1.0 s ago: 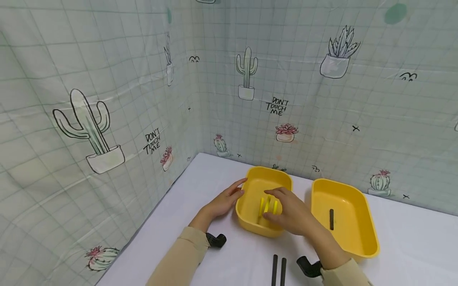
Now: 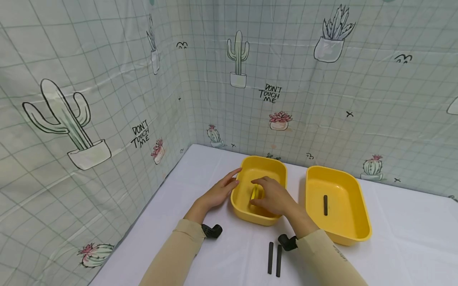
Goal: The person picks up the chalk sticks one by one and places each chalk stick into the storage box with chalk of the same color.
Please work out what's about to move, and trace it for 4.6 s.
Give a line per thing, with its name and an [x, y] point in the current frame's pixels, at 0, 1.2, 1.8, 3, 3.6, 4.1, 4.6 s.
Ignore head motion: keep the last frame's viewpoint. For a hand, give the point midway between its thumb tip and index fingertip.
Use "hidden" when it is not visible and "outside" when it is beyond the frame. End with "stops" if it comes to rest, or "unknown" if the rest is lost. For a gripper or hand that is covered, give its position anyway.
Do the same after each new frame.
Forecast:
right hand: [252, 191] [249, 194] [249, 195] [251, 191] [261, 195] [267, 207] [277, 230]

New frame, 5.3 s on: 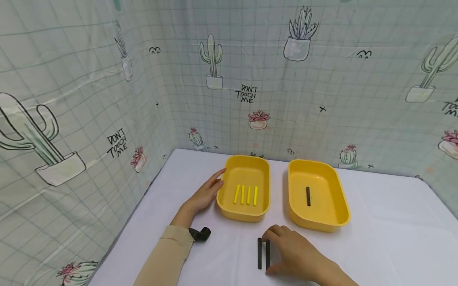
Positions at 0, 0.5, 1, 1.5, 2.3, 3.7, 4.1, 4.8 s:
black chalk stick: [268, 254] [268, 255] [268, 254] [270, 248] [282, 230] [314, 196] [315, 196] [318, 196]
right hand: [265, 255] [265, 257] [265, 253] [266, 247] [279, 228] [310, 195] [312, 195] [314, 196]

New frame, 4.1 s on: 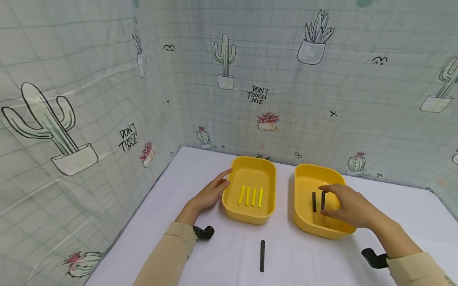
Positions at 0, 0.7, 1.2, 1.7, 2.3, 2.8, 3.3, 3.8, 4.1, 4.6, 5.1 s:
right hand: [319, 200] [321, 201] [319, 200] [319, 200] [319, 200] [320, 198] [310, 200] [284, 230] [273, 242] [259, 255] [257, 256]

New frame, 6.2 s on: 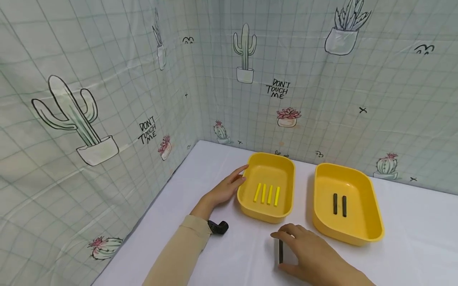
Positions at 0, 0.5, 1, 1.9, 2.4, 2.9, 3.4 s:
black chalk stick: [281, 251] [296, 230] [313, 206] [329, 194] [331, 196] [330, 199] [329, 200]
right hand: [274, 251] [289, 229] [310, 206] [324, 194] [326, 196] stops

